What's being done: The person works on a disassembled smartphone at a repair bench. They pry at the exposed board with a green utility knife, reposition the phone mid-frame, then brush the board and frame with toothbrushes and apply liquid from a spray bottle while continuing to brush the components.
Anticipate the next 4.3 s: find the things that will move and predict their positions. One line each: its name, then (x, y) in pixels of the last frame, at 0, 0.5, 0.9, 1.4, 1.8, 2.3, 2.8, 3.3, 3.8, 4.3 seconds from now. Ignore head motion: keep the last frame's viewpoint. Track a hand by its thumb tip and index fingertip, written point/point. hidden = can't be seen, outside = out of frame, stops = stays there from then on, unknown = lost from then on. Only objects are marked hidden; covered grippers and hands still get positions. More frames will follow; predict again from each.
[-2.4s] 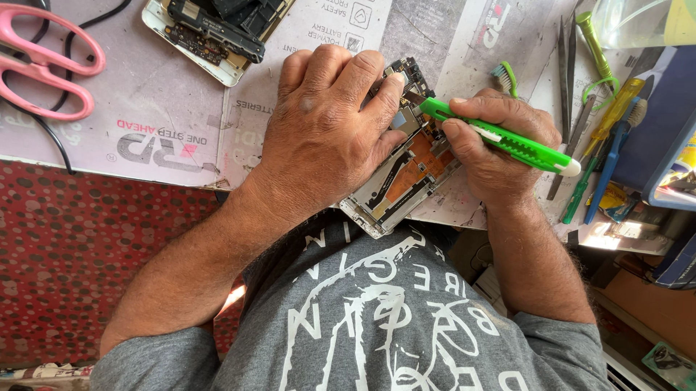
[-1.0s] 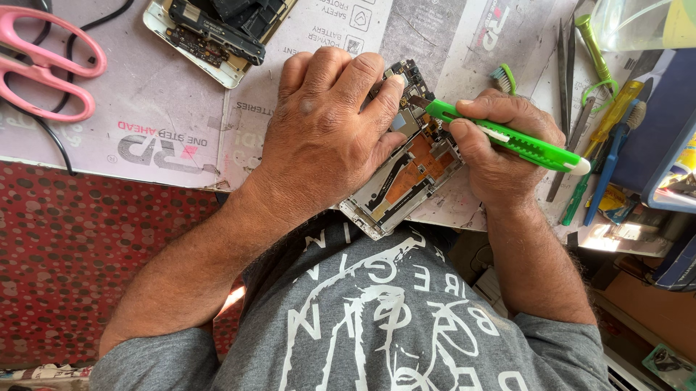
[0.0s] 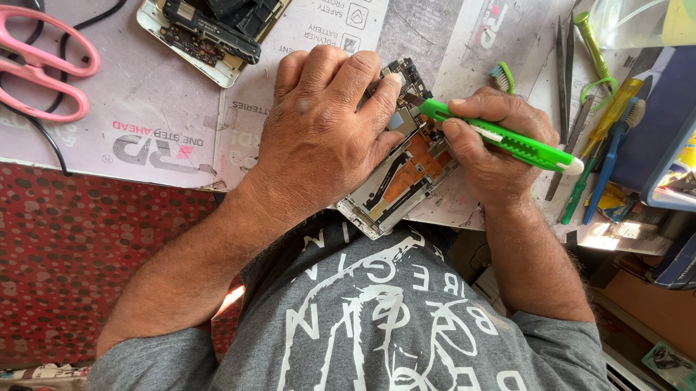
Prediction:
green utility knife: (498, 136) (498, 135) (502, 138) (534, 153) (603, 207) (576, 177) (593, 201) stops
green and purple toothbrush: (502, 77) (502, 77) (502, 77) (502, 77) (502, 77) (502, 77) (544, 109) (466, 117) (466, 100) (472, 95)
left hand: (397, 141)/(391, 83) (395, 141)/(389, 83) (399, 143)/(388, 84) (400, 133)/(393, 49) (362, 111)/(355, 52) (368, 92)/(357, 39) (385, 116)/(380, 72) (389, 119)/(384, 77) stops
right hand: (448, 119)/(456, 105) (445, 119)/(452, 107) (450, 117)/(456, 110) (474, 115)/(495, 97) (537, 167)/(546, 155) (551, 149)/(538, 144) (520, 131)/(535, 132) (480, 122)/(484, 118) (476, 109)/(479, 107) (470, 111)/(477, 109)

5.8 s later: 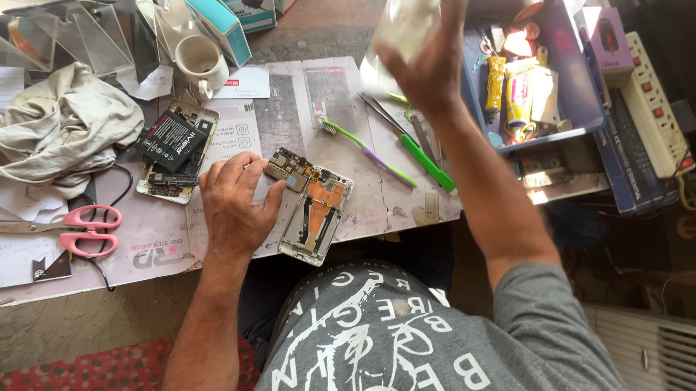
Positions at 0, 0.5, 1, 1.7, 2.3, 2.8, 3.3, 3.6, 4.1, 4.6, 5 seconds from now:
clear spray bottle: (405, 38) (379, 173) (343, 168) (353, 182) (360, 180) (369, 179) (359, 180) (360, 176) (354, 176) (361, 168) (369, 180)
left hand: (284, 186)/(267, 163) (286, 184)/(269, 163) (360, 239)/(322, 157) (373, 229)/(318, 164) (283, 174)/(273, 173) stops
right hand: (371, 49)/outside (410, 170)/(368, 97) (378, 182)/(346, 90) (379, 188)/(355, 105) (357, 202)/(333, 143) (357, 196)/(339, 142) (347, 195)/(329, 143) (346, 190)/(331, 138) (347, 192)/(328, 138) (344, 172)/(336, 124) (359, 193)/(344, 140)

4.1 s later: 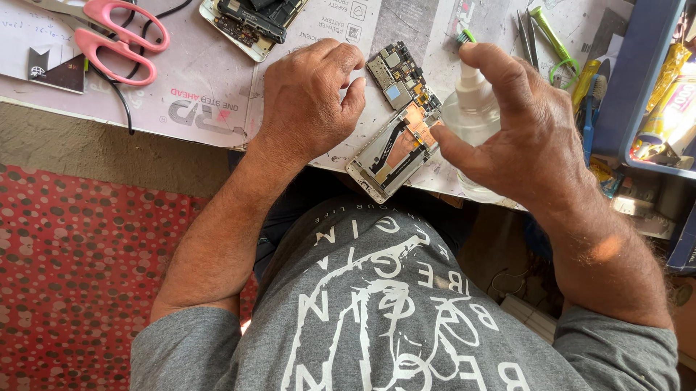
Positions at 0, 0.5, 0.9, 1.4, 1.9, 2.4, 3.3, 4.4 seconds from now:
green and purple toothbrush: (467, 34) (467, 34) (467, 34) (467, 34) (467, 34) (459, 115) (472, 119) (480, 121)
left hand: (359, 76)/(356, 68) (359, 75)/(357, 67) (360, 77)/(356, 67) (350, 74)/(350, 65) (356, 92)/(358, 73) (368, 95)/(373, 82) (366, 102)/(374, 89) (366, 99)/(372, 88)
right hand: (438, 130)/(474, 54) (441, 105)/(482, 40) (446, 137)/(481, 66) unknown

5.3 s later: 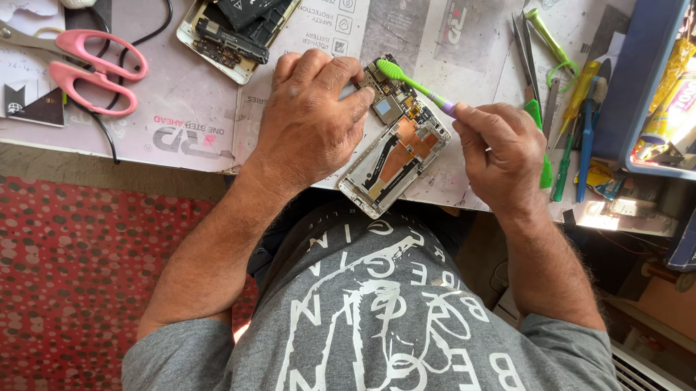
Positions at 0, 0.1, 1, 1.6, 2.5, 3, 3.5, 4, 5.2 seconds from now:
green and purple toothbrush: (437, 100) (442, 95) (443, 91) (412, 100) (442, 93) (445, 93) (430, 123) (432, 125) (426, 106)
right hand: (457, 117)/(462, 110) (458, 117)/(462, 108) (454, 116)/(455, 108) (434, 123)/(434, 116) (452, 118)/(454, 109) (457, 117)/(463, 110) (456, 137)/(456, 132) (457, 139)/(456, 129) (443, 123)/(441, 110)

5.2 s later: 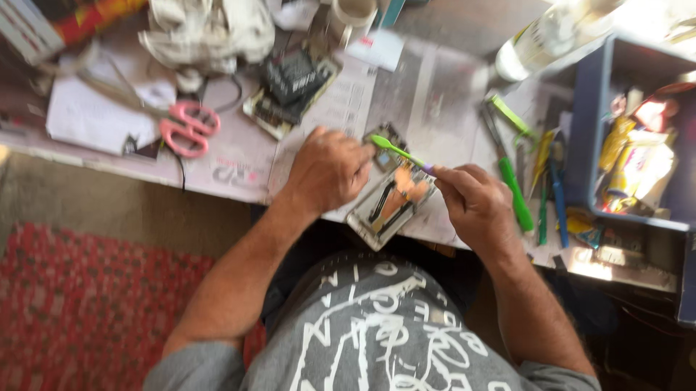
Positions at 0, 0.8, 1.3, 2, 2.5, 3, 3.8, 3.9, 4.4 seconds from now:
green and purple toothbrush: (421, 164) (431, 178) (419, 176) (443, 167) (439, 167) (427, 157) (418, 157) (426, 169) (419, 162)
left hand: (368, 165)/(368, 157) (350, 142)/(358, 130) (348, 143)/(362, 124) (356, 161)/(371, 151) (364, 164)/(375, 151) (369, 167)/(375, 153) stops
right hand: (437, 179)/(435, 169) (442, 192)/(439, 182) (436, 194)/(435, 183) (453, 184)/(453, 175) (454, 178)/(454, 172) (447, 168)/(447, 162) (436, 173)/(436, 164) stops

